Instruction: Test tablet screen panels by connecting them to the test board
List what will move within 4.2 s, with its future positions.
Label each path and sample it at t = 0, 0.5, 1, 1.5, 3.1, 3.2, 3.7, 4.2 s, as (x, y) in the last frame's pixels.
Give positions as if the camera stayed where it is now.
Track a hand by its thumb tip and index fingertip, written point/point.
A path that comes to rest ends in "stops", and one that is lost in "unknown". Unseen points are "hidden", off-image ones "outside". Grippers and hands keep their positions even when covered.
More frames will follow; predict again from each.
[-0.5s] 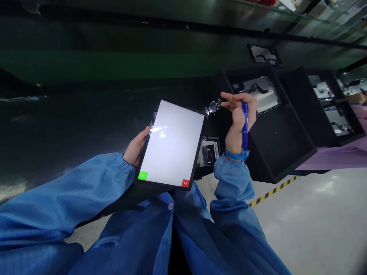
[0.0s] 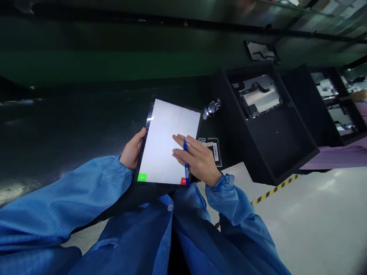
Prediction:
tablet screen panel: (170, 142) (151, 137) (151, 137) (151, 137) (113, 98) (85, 44) (81, 41) (9, 41)
blue pen: (186, 162) (216, 153) (216, 152) (214, 153) (215, 120) (217, 116) (279, 171) (288, 180)
clear protective film: (170, 142) (151, 137) (151, 137) (151, 137) (113, 98) (85, 44) hidden hidden
left hand: (145, 129)/(162, 130) (124, 129)/(134, 125) (125, 126)/(135, 127) (126, 125)/(137, 128) (93, 94)/(90, 75) (69, 53)/(44, 19) (88, 48)/(104, 52) (54, 39)/(48, 37)
right hand: (178, 153)/(174, 151) (210, 143)/(206, 143) (211, 142)/(207, 142) (211, 142)/(207, 142) (212, 113)/(215, 105) (213, 111)/(216, 106) (272, 154)/(270, 153) (288, 166)/(285, 159)

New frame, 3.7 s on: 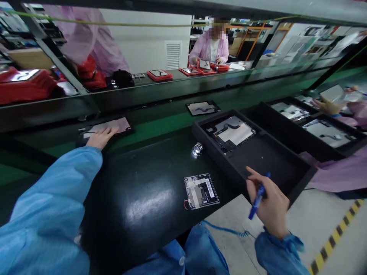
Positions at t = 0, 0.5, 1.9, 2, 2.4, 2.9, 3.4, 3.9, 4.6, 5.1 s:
tablet screen panel: (106, 131) (70, 141) hidden hidden hidden hidden hidden hidden hidden hidden
tablet screen panel: (232, 132) (232, 132) (233, 138) (232, 137) (230, 112) (147, 181) (163, 182) stops
blue pen: (259, 197) (281, 207) (271, 209) (270, 209) (270, 208) (208, 208) (216, 205) (183, 210) (186, 199) (176, 172)
test circuit board: (201, 191) (201, 191) (201, 191) (201, 191) (201, 191) (198, 190) (198, 181) (191, 182) stops
left hand: (110, 133)/(118, 131) (92, 134)/(89, 132) (229, 144)/(217, 133) (228, 135)/(218, 133) (219, 118)/(221, 112) (136, 192)/(132, 181) (133, 189)/(131, 180) (156, 183)/(158, 167) (158, 185)/(159, 168) (160, 187)/(158, 168)
right hand: (246, 182)/(247, 181) (271, 190)/(269, 183) (268, 193)/(264, 194) (268, 193)/(264, 194) (268, 192)/(264, 193) (197, 206)/(197, 193) (203, 190)/(202, 186) (159, 198)/(168, 203) (169, 188)/(176, 194) (163, 168)/(166, 166)

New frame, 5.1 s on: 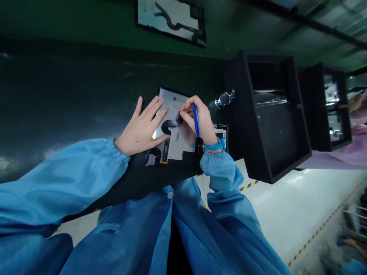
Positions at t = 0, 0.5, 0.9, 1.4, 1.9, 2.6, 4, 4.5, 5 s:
tablet screen panel: (175, 128) (175, 128) (175, 128) (175, 128) (175, 128) (175, 128) (233, 139) (172, 137) (163, 127)
blue pen: (196, 122) (226, 139) (221, 146) (222, 150) (221, 151) (220, 151) (268, 160) (224, 151) (224, 155)
clear protective film: hidden hidden hidden hidden hidden hidden hidden (176, 138) (165, 127)
left hand: (170, 134)/(171, 109) (202, 127)/(203, 130) (201, 137)/(202, 133) (199, 140)/(200, 140) (200, 141)/(201, 140) (202, 140)/(201, 141) (224, 137)/(229, 144) (154, 111)/(163, 117) unknown
right hand: (179, 112)/(185, 110) (208, 121)/(217, 130) (215, 130)/(213, 124) (217, 133)/(214, 129) (215, 134)/(213, 131) (210, 136)/(213, 131) (256, 146)/(260, 114) (216, 135)/(221, 114) (222, 137)/(219, 140)

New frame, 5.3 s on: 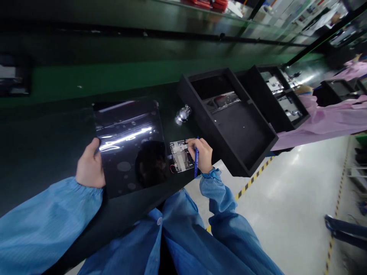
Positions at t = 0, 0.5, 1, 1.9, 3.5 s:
tablet screen panel: (131, 147) (141, 146) (141, 145) (148, 149) (152, 162)
blue pen: (196, 160) (175, 163) (170, 164) (189, 174) (182, 114)
clear protective film: (131, 147) (140, 146) (140, 145) (140, 147) (86, 109)
left hand: (106, 151)/(103, 139) (108, 139)/(125, 140) (107, 141)/(128, 139) (113, 144)/(125, 147) (119, 147)/(141, 144)
right hand: (191, 143)/(189, 147) (159, 158)/(175, 125) (152, 161)/(176, 127) (167, 158)/(171, 163) (170, 100)/(161, 102)

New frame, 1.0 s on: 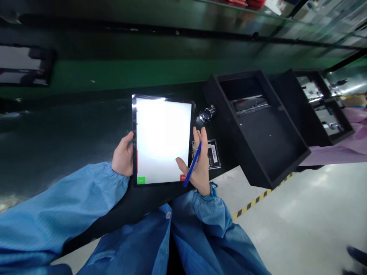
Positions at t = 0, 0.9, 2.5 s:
tablet screen panel: (163, 141) (169, 146) (172, 158)
blue pen: (193, 163) (215, 176) (207, 115)
clear protective film: (163, 141) (169, 142) (123, 101)
left hand: (135, 133)/(153, 134) (140, 136)/(150, 141) (146, 140)/(165, 139)
right hand: (175, 157)/(203, 128) (194, 157)/(196, 162) (199, 100)/(188, 101)

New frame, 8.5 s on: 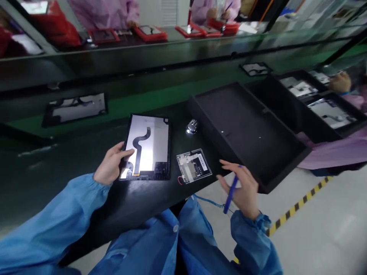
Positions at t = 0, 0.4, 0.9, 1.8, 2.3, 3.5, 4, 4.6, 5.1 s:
tablet screen panel: (147, 147) (147, 156) (151, 159) stops
blue pen: (232, 192) (198, 177) (171, 184) (175, 172) (161, 144) (192, 163) (192, 163) (188, 161) (183, 171)
left hand: (138, 149)/(134, 144) (136, 162)/(130, 151) (139, 164)/(143, 149) (139, 165)/(142, 150) (138, 162)/(141, 148) (175, 161)/(176, 160) (175, 161)/(176, 161) (176, 160)/(177, 160) (120, 173)/(120, 160)
right hand: (219, 173)/(222, 166) (189, 172)/(194, 158) (145, 172)/(150, 176) (152, 164)/(160, 166) (145, 143)/(152, 140) (183, 152)/(180, 150) (183, 153)/(180, 151) (177, 158)/(177, 150) (174, 193)/(171, 150)

